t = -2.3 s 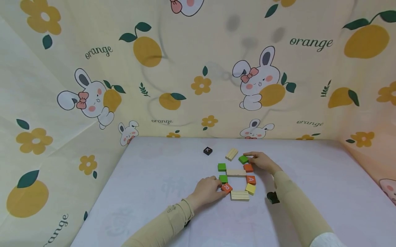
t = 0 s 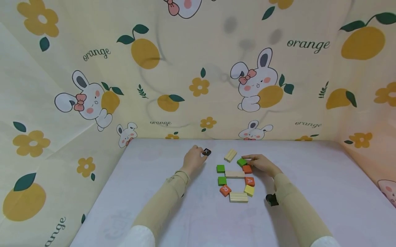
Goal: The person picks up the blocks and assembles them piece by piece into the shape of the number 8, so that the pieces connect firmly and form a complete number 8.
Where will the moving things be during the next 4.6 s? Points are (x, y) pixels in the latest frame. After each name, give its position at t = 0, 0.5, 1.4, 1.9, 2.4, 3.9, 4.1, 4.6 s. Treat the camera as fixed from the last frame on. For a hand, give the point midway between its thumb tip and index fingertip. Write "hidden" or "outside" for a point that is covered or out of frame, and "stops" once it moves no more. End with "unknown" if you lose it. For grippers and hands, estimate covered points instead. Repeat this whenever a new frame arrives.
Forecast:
black block with white letter K: (207, 152) (207, 152) (210, 153) (217, 156) (221, 158) (222, 161) stops
left hand: (208, 155) (207, 154) (212, 155) (218, 159) (220, 157) (224, 159) stops

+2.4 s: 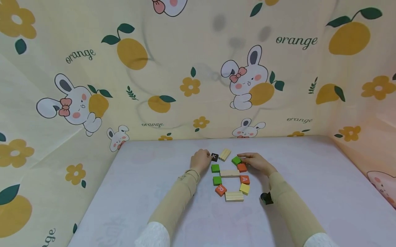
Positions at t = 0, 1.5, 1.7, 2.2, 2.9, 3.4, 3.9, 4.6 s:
right hand: (243, 157) (243, 158) (243, 158) (242, 154) (230, 153) (229, 155) (229, 153) (232, 152)

